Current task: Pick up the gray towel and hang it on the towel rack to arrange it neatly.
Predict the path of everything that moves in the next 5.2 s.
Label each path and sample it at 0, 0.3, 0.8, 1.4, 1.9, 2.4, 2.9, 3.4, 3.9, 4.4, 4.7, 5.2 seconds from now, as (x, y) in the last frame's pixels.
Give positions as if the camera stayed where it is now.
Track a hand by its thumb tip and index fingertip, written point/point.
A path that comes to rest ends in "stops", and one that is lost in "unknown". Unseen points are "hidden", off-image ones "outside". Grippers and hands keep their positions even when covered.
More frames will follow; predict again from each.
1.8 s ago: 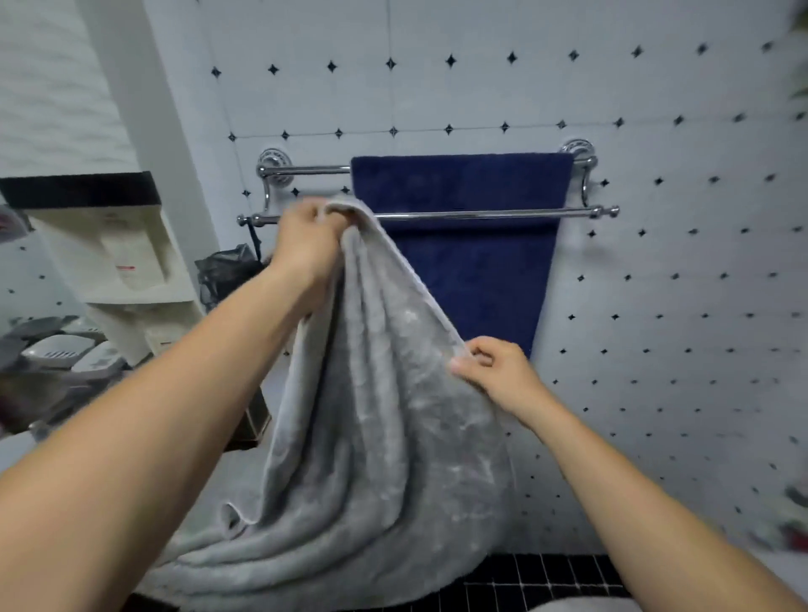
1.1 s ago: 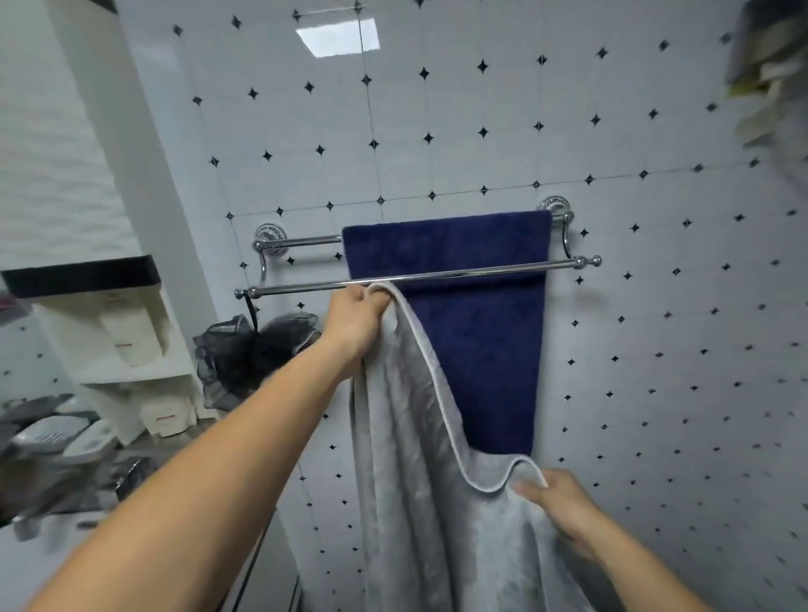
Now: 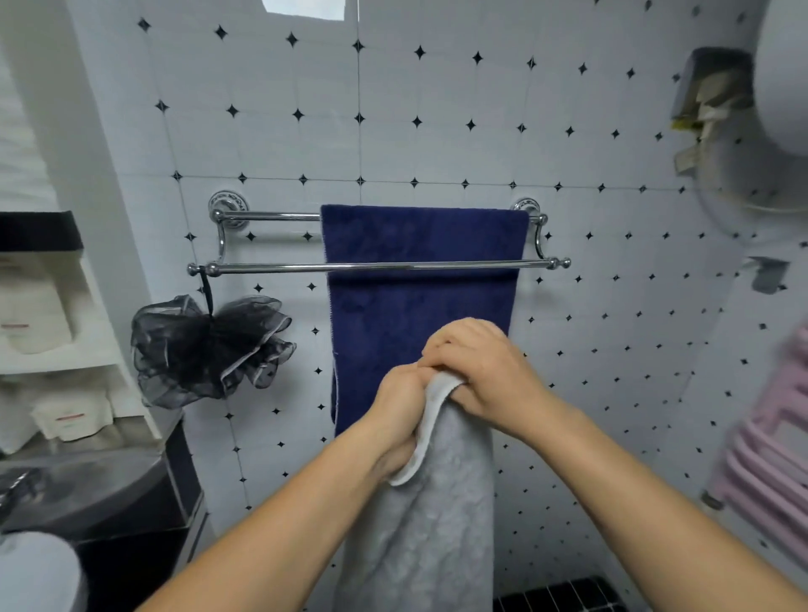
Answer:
gray towel: (429, 517) (409, 503) (411, 504) (445, 491) (421, 520) (400, 540) (439, 507) (451, 514) (415, 504) (385, 505) (391, 492) (410, 482)
left hand: (444, 384)/(459, 383) (408, 353)/(408, 363) (390, 361)/(384, 399) (404, 368)/(401, 404) (294, 357)/(293, 383) (264, 435)/(270, 436) (401, 410)/(414, 427) (415, 402)/(430, 414) (367, 386)/(376, 384) (315, 415)/(299, 417) (300, 391)/(298, 400) (320, 372)/(309, 383)
right hand: (437, 370)/(422, 367) (442, 375)/(446, 378) (446, 357)/(476, 375) (428, 386)/(476, 388) (465, 444)/(455, 426) (497, 405)/(513, 418) (425, 407)/(409, 394) (430, 410)/(428, 404) (459, 500)/(454, 475) (505, 405)/(517, 400) (497, 442)/(500, 429) (514, 396)/(528, 396)

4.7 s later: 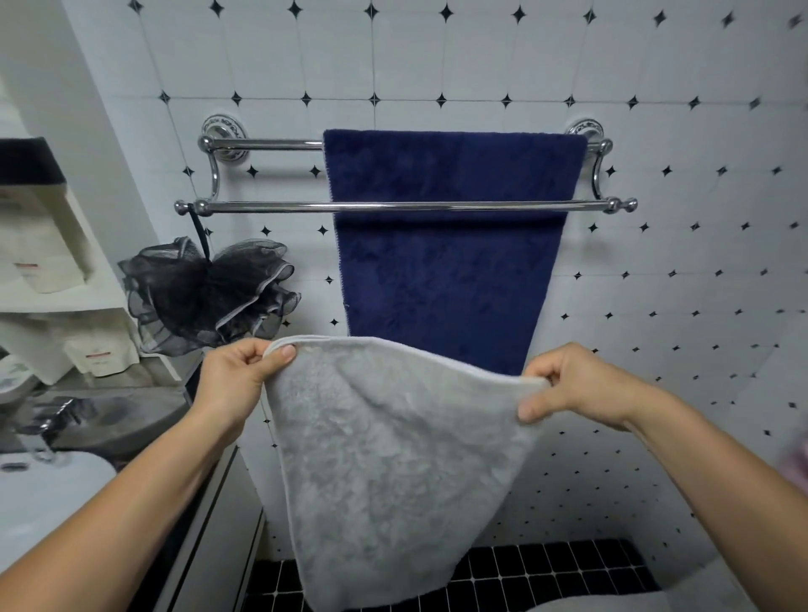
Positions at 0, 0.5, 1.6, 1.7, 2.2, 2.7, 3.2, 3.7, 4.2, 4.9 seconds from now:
gray towel: (385, 467) (412, 454) (381, 476) (404, 496) (413, 474) (409, 469) (401, 458) (408, 459) (414, 479) (459, 361)
left hand: (295, 348)/(290, 358) (317, 328)/(304, 340) (290, 328)/(287, 349) (316, 376)/(293, 380) (291, 332)/(279, 344) (295, 330)/(287, 339) (289, 336)/(282, 345) (288, 342)/(284, 352) (285, 344)/(270, 356) (343, 258)/(346, 263)
right hand: (514, 422)/(520, 407) (544, 367)/(561, 368) (551, 443)/(573, 433) (547, 412)/(562, 410) (550, 362)/(550, 350) (561, 333)/(561, 333) (554, 332)/(556, 333) (552, 334)/(553, 336) (550, 336)/(549, 333) (573, 261)/(573, 253)

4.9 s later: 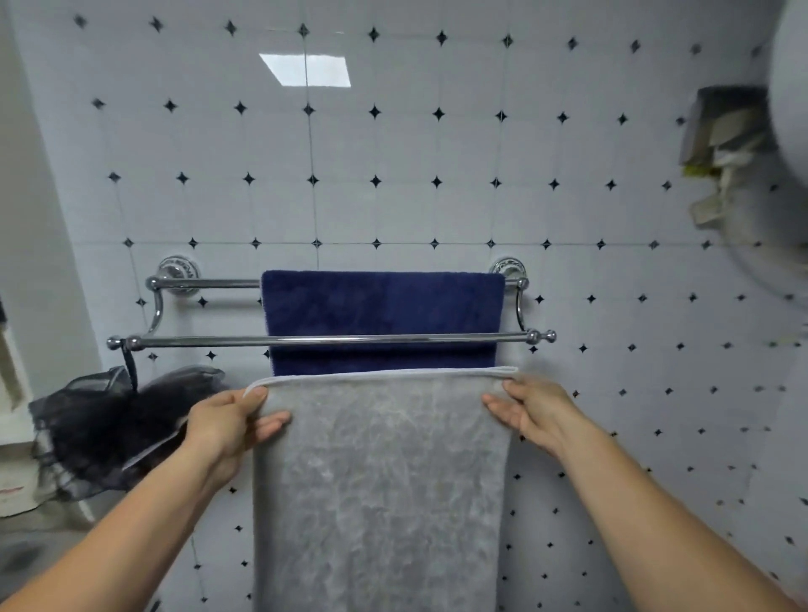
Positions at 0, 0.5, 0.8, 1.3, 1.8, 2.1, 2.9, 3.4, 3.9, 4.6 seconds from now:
gray towel: (381, 505) (371, 424) (368, 426) (378, 439) (379, 450) (369, 469) (379, 508) (385, 494) (367, 437) (369, 436)
left hand: (265, 391)/(269, 395) (274, 350)/(290, 317) (293, 325)/(270, 331) (290, 323)/(283, 346) (282, 380)/(280, 395) (262, 454)/(264, 466) outside outside (247, 335)/(247, 349) (268, 369)/(256, 383)
right hand: (502, 388)/(502, 381) (511, 325)/(508, 319) (485, 322)/(489, 319) (489, 322)/(487, 334) (506, 389)/(504, 398) (521, 469)/(516, 483) outside outside (489, 351)/(483, 352) (483, 378)/(487, 386)

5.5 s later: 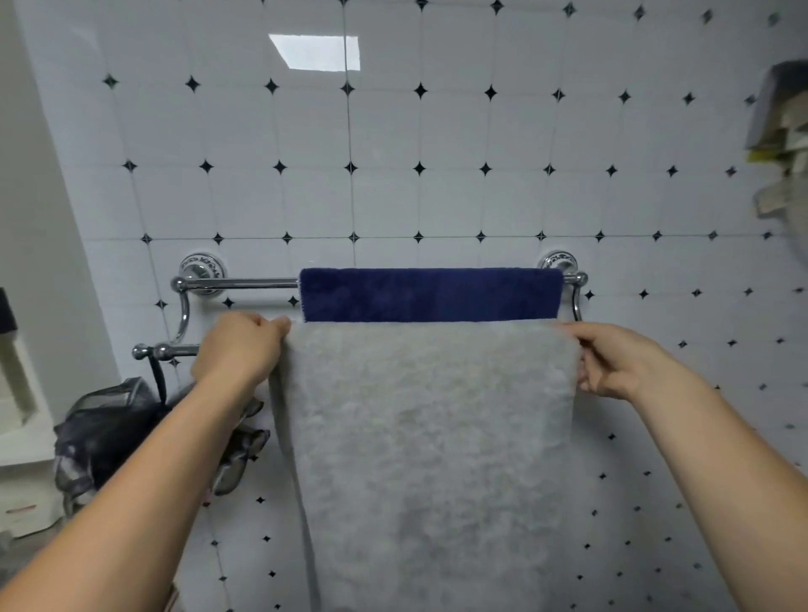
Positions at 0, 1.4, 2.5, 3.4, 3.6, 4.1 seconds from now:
left hand: (284, 313)/(269, 348) (297, 325)/(288, 351) (294, 320)/(278, 323) (307, 430)/(294, 416) (328, 402)/(304, 393) (328, 390)/(317, 383)
right hand: (547, 332)/(536, 326) (564, 317)/(583, 321) (559, 329)/(580, 332) (541, 424)/(555, 416) (514, 400)/(520, 382) (535, 399)/(537, 390)

